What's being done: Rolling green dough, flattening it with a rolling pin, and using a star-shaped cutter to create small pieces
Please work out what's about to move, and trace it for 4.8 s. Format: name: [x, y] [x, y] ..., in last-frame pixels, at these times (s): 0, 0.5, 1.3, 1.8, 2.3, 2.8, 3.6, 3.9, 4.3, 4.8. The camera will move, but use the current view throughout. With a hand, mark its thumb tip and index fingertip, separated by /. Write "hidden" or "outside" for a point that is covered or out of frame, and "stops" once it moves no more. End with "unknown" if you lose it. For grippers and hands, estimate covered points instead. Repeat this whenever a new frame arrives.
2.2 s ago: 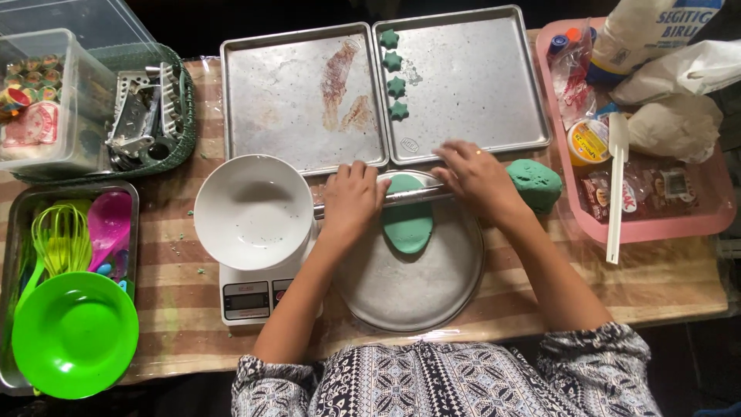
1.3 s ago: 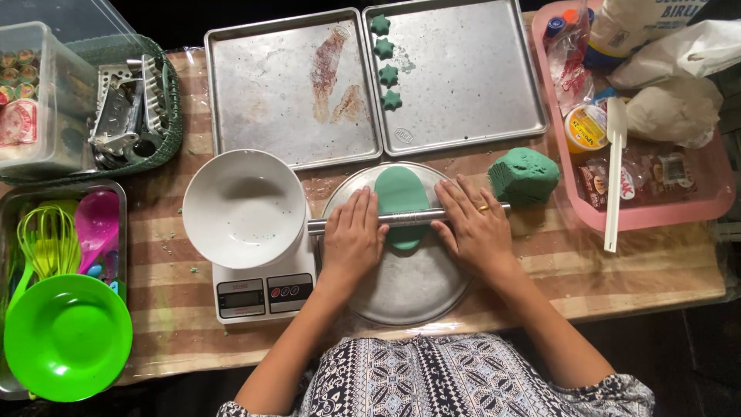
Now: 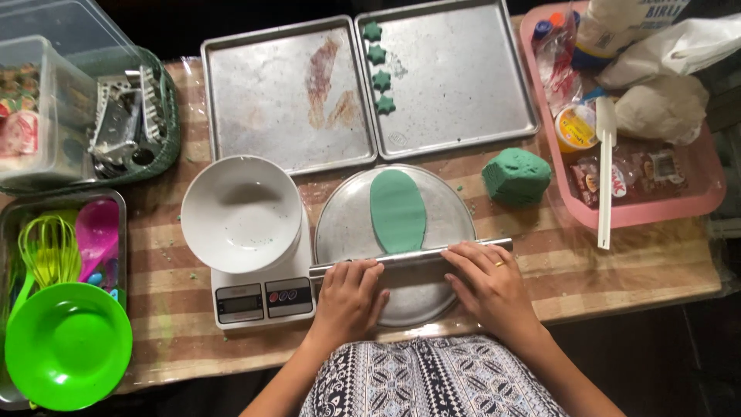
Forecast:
steel rolling pin: [411, 257] [412, 272] [412, 282] [420, 286] [396, 208] [397, 205] [404, 236] [407, 247] [410, 261] [411, 264]
flat oval of green dough: [397, 212] [400, 215] [403, 210] [398, 228] [398, 228] [398, 227] [398, 227] [400, 232] stops
left hand: [388, 293]/[379, 268] [388, 194]/[387, 163] [408, 188]/[408, 181] [400, 288]/[391, 267] [366, 237]/[363, 218] [376, 198]/[363, 172] [387, 266]/[380, 227] [404, 310]/[387, 247] [406, 321]/[393, 268] [389, 231]/[387, 201]
right hand: [448, 277]/[444, 253] [444, 281]/[435, 262] [433, 294]/[428, 278] [444, 304]/[427, 264] [417, 213]/[421, 192] [412, 182]/[410, 160] [429, 239]/[428, 208] [436, 259]/[434, 222] [436, 277]/[440, 242] [438, 277]/[426, 248]

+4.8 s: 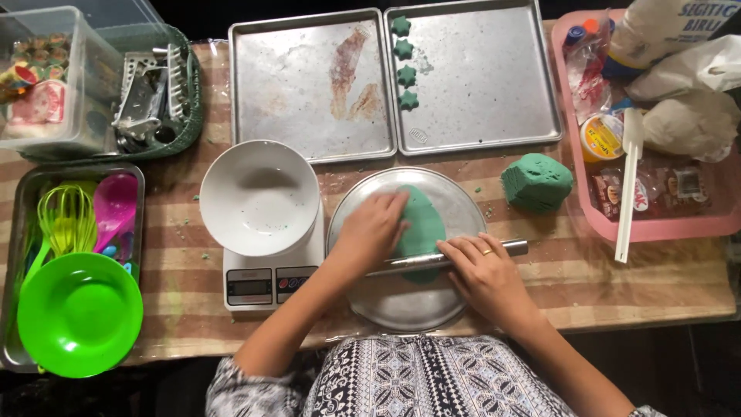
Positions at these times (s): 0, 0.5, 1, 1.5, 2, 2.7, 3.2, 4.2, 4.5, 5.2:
steel rolling pin: [424, 262] [428, 300] [426, 309] [440, 289] [422, 197] [415, 181] [417, 174] [419, 220] [419, 230] [445, 233]
flat oval of green dough: [419, 232] [417, 236] [435, 198] [410, 220] [410, 220] [408, 218] [409, 220] [407, 231] stops
left hand: [404, 226]/[405, 196] [415, 206]/[414, 190] [434, 186]/[434, 182] [401, 232]/[412, 221] [390, 208]/[382, 182] [396, 181]/[372, 172] [390, 162]/[371, 163] [381, 307]/[379, 212] [381, 305]/[379, 226] [386, 231]/[398, 215]
right hand: [450, 277]/[440, 247] [450, 312]/[435, 279] [437, 333]/[430, 297] [461, 308]/[448, 280] [446, 210]/[440, 192] [427, 166]/[431, 170] [431, 151]/[437, 163] [425, 251]/[434, 198] [429, 281]/[437, 216] [492, 260]/[488, 236]

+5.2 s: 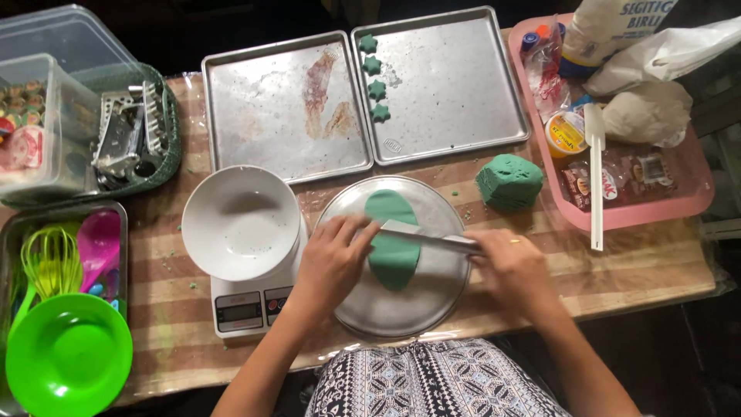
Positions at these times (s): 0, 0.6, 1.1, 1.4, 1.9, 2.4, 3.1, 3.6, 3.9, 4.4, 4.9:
steel rolling pin: [424, 237] [611, 141] [614, 141] [606, 146] [610, 151] stops
flat oval of green dough: [391, 240] [391, 240] [391, 240] [390, 239] [389, 246] [385, 188] [388, 227] stops
rectangular metal cutter with black handle: [117, 140] [117, 140] [117, 140] [117, 140] [117, 140] [117, 140] [117, 140] [119, 122] [115, 131] [128, 107] [392, 224]
left hand: [369, 242]/[377, 225] [370, 210]/[375, 196] [378, 205]/[377, 186] [379, 200]/[380, 187] [395, 215]/[394, 204] [395, 220]/[396, 213] [291, 223]/[318, 198] [130, 155]/[129, 150] [144, 162]/[118, 156] [162, 165]/[141, 161] [407, 237]/[392, 237]
right hand: [475, 260]/[468, 237] [615, 188]/[626, 178] [625, 181]/[637, 161] [624, 181]/[632, 164] [403, 222]/[389, 193] [417, 216]/[404, 208] [391, 282]/[384, 231] [389, 282]/[383, 228] [402, 256]/[401, 208] [434, 222]/[430, 184] [409, 218]/[404, 198]

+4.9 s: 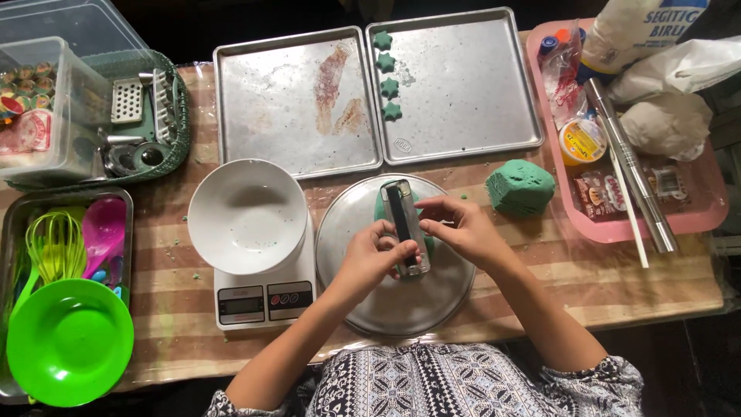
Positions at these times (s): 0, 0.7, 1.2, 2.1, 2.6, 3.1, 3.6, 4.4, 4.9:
left hand: [418, 242]/[402, 240] [416, 241]/[403, 239] [463, 163]/[464, 154] [437, 189]/[451, 178] [442, 187]/[458, 175] [446, 189]/[459, 175] [446, 184]/[461, 176] [445, 175]/[464, 161] [444, 167]/[461, 151]
right hand: [420, 222]/[417, 201] [423, 223]/[420, 204] [448, 261]/[417, 256] [453, 259]/[436, 241] [434, 269]/[433, 220] [436, 249]/[445, 226] [430, 236]/[435, 212] [432, 212]/[439, 190] [425, 189]/[429, 185]

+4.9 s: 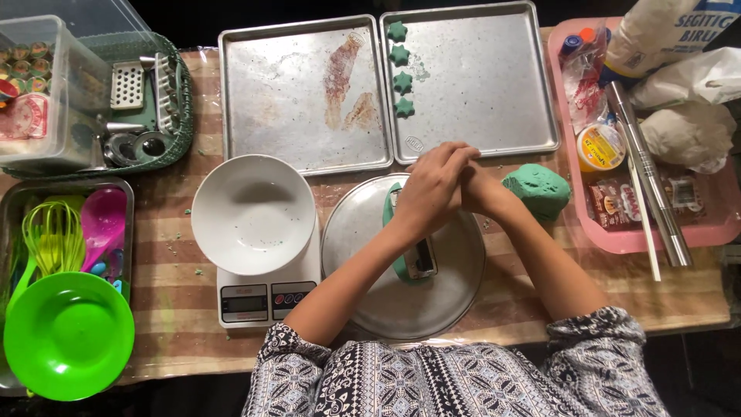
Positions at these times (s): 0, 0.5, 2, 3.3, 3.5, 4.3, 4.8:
green dough scrap: hidden hidden [396, 239] [397, 249] [397, 251] [398, 255] [400, 258]
left hand: [460, 169]/[479, 154] [461, 172]/[483, 161] [406, 256]/[392, 180] [415, 286]/[401, 203] [411, 283]/[402, 202] [415, 286]/[399, 206] [422, 281]/[404, 210]
right hand: [435, 188]/[439, 184] [455, 254]/[426, 251] [445, 271]/[404, 249] [441, 270]/[404, 249] stops

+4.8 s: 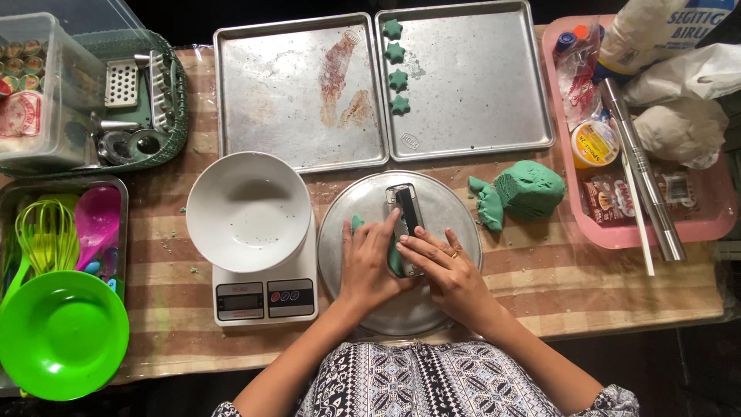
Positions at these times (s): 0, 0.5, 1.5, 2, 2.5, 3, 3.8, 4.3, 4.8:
green dough scrap: [393, 257] [395, 266] [436, 232] [463, 209] [474, 194] stops
left hand: [415, 280]/[396, 208] [418, 283]/[399, 217] [387, 270]/[395, 250] [454, 180]/[480, 158] [446, 183]/[454, 175] [442, 182]/[451, 175] [438, 167]/[463, 154] [399, 191]/[407, 174] [406, 179]/[433, 158]
right hand: [429, 267]/[396, 248] [427, 266]/[396, 248] [438, 273]/[403, 250] [466, 218]/[467, 206] [404, 302]/[442, 227] [397, 284]/[442, 227] [455, 232]/[444, 221] [410, 237]/[398, 219] [412, 234]/[407, 223]

